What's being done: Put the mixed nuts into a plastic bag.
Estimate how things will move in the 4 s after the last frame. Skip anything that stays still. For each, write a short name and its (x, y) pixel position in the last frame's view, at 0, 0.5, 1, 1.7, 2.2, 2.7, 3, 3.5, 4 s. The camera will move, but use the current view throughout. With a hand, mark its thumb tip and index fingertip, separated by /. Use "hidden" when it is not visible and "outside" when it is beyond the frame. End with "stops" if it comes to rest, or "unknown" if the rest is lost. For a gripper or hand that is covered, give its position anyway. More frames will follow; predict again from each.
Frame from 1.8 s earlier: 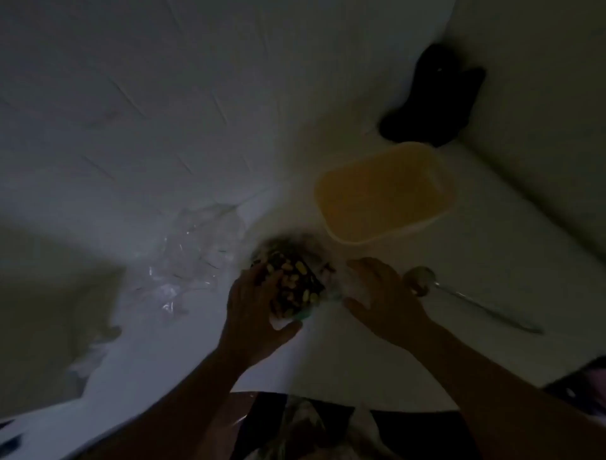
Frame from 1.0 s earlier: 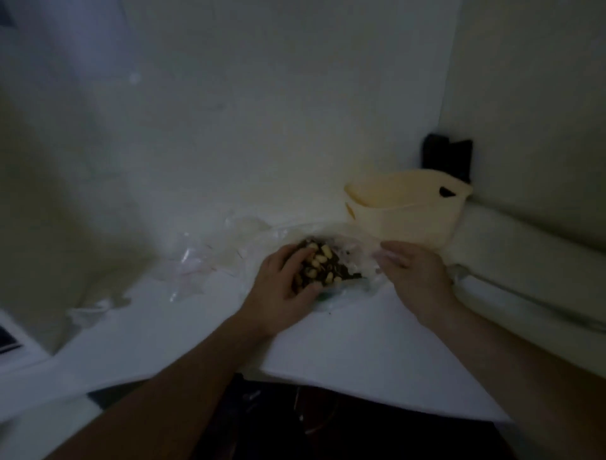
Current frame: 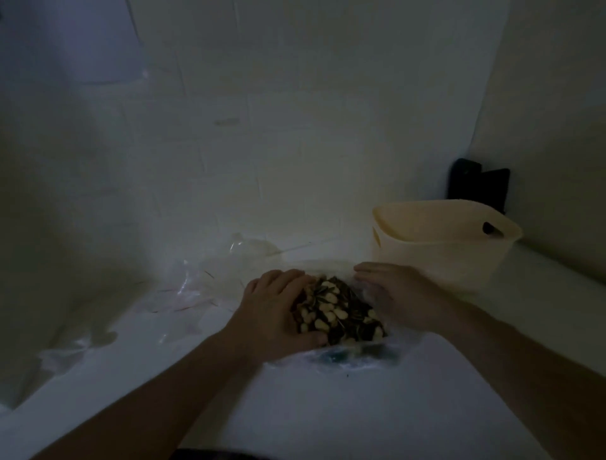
small clear zip bag with red seal: hidden hidden hidden hidden (275, 249) (337, 238) (349, 246) (335, 259) (364, 281)
left hand: (325, 336)/(312, 278) (345, 308)/(332, 270) (296, 272)/(302, 259) (263, 264)/(268, 250) (282, 226)/(281, 226) (333, 233)/(343, 237) (339, 237)/(341, 245) (351, 288)/(339, 230) (382, 299)/(371, 259)
right hand: (372, 291)/(359, 282) (333, 325)/(322, 270) (358, 308)/(355, 264) (358, 279)/(352, 266) (337, 259)/(330, 247) (335, 238)/(341, 231) (360, 233)/(361, 230) (344, 250)/(350, 258) (380, 270)/(384, 281)

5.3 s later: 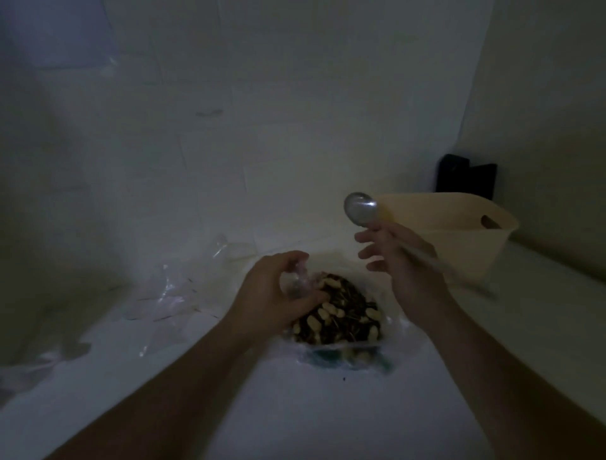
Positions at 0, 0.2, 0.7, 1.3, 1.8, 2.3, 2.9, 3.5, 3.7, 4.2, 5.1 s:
long metal spoon: (412, 247) (416, 230) (402, 266) (387, 282) (388, 260) (404, 247) (390, 187) (354, 193) (348, 192) (348, 196) (387, 232)
small clear zip bag with red seal: (298, 282) (298, 280) (279, 272) (292, 288) (288, 262) (290, 263) (299, 264) (305, 269) (308, 269) (304, 267) (290, 257)
left hand: (322, 296)/(306, 257) (323, 293)/(307, 257) (305, 286)/(291, 244) (313, 300)/(297, 278) (309, 267)/(295, 235) (310, 276)/(298, 240) (319, 278)/(312, 250) (330, 282)/(317, 251) (331, 282)/(319, 255) (329, 276)/(306, 239) (306, 266)/(292, 236)
right hand: (376, 234)/(364, 231) (391, 229)/(371, 225) (373, 258)/(365, 263) (363, 280)/(366, 291) (361, 269)/(359, 275) (386, 250)/(378, 258) (367, 192)/(365, 209) (331, 213)/(337, 216) (326, 215)/(331, 213) (324, 216)/(327, 217) (371, 243)/(372, 250)

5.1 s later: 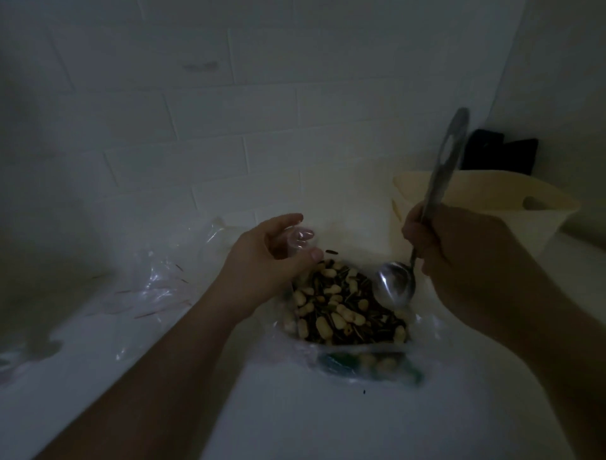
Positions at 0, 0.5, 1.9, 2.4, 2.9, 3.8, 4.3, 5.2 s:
long metal spoon: (427, 211) (450, 196) (445, 206) (402, 227) (459, 207) (374, 151) (356, 176) (404, 223)
small clear zip bag with red seal: (300, 243) (303, 253) (302, 257) (305, 257) (310, 254) (320, 259) (313, 251) (312, 258)
left hand: (320, 254)/(302, 218) (316, 249)/(309, 231) (319, 253)/(308, 227) (322, 258)/(312, 229) (327, 269)/(316, 233) (342, 271)/(318, 219) (337, 266)/(317, 221) (337, 262)/(329, 228)
right hand: (412, 222)/(408, 234) (427, 204)/(419, 220) (429, 213)/(425, 241) (377, 243)/(373, 263) (436, 205)/(427, 227) (346, 171)/(355, 174) (336, 185)/(342, 188) (386, 223)/(388, 225)

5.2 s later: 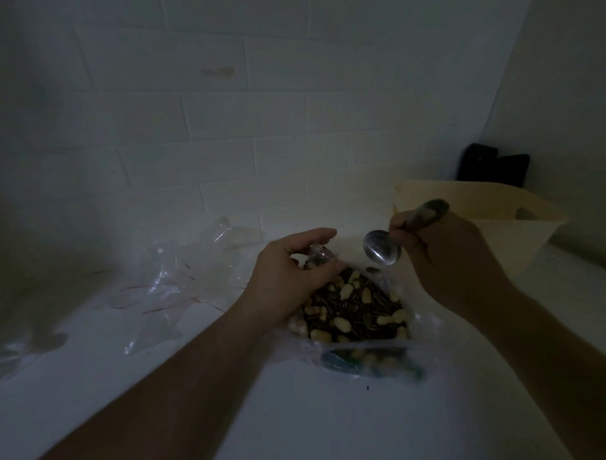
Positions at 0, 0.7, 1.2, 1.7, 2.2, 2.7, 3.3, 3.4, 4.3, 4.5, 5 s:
long metal spoon: (407, 228) (459, 212) (388, 254) (446, 205) (368, 246) (443, 206) (408, 207) (411, 214) (416, 322) (411, 323) (419, 335)
small clear zip bag with red seal: (319, 258) (320, 258) (318, 258) (319, 256) (319, 255) (319, 253) (320, 257) (320, 258) (302, 263) (307, 266) (343, 274)
left hand: (342, 262)/(336, 230) (340, 263)/(334, 229) (340, 264)/(332, 230) (341, 263)/(331, 228) (328, 274)/(325, 250) (327, 271)/(325, 247) (335, 271)/(332, 248) (334, 272)/(330, 252) (297, 222)/(316, 246) (312, 246)/(321, 254) (349, 262)/(349, 262)
right hand: (392, 226)/(392, 229) (438, 204)/(419, 210) (390, 245)/(385, 244) (422, 210)/(407, 218) (348, 255)/(349, 262) (422, 207)/(411, 231) (380, 203)/(366, 207) (380, 208)/(368, 211) (396, 308)/(370, 310) (414, 301)/(375, 306) (359, 273)/(359, 252)

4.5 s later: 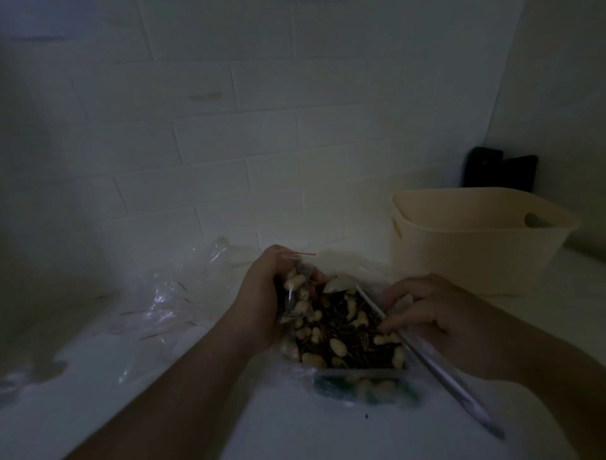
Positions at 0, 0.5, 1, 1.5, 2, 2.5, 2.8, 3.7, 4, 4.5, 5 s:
long metal spoon: (410, 346) (424, 374) stops
small clear zip bag with red seal: (297, 287) (337, 294) (360, 306) (360, 315) (357, 288) (353, 298) (360, 294) (350, 287) (349, 288) (356, 304) (356, 310)
left hand: (302, 267)/(312, 274) (342, 281)/(343, 281) (350, 291)/(341, 290) (357, 282)/(327, 275) (342, 273)/(344, 277) (335, 266)/(337, 276) (360, 286)/(342, 258) (361, 315)/(360, 269) (368, 319)/(367, 276) (347, 291)/(349, 275) (355, 285)/(355, 275)
right hand: (415, 319)/(372, 326) (350, 294)/(353, 270) (359, 281)/(353, 291) (361, 279)/(350, 293) (377, 265)/(374, 264) (373, 269)/(371, 273) (375, 266)/(379, 278) (360, 289)/(359, 273) (357, 299)/(347, 283) (361, 286)/(355, 275) (359, 283)/(354, 279)

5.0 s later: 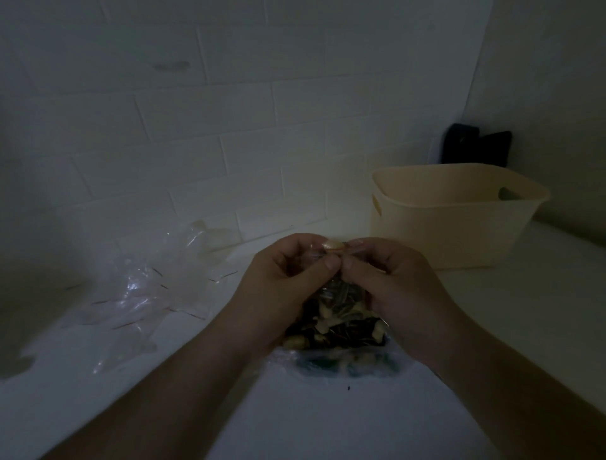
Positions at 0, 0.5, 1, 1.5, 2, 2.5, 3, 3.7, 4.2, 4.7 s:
small clear zip bag with red seal: (337, 286) (332, 301) (339, 274) (344, 278) (342, 278) (341, 276) (333, 273) (331, 275) (336, 277) (333, 280)
left hand: (335, 261)/(335, 251) (329, 255)/(334, 275) (321, 248)/(319, 253) (318, 249)/(324, 258) (321, 254)/(314, 228) (315, 251)/(325, 260) (309, 248)/(312, 255) (309, 245)/(314, 270) (320, 252)/(327, 262) (319, 251)/(326, 261)
right hand: (340, 259)/(335, 256) (336, 260)/(334, 266) (366, 238)/(358, 254) (364, 239)/(358, 252) (364, 236)/(359, 256) (359, 244)/(356, 256) (355, 248)/(353, 248) (351, 250)/(349, 253) (350, 247)/(348, 251) (346, 250)/(346, 253)

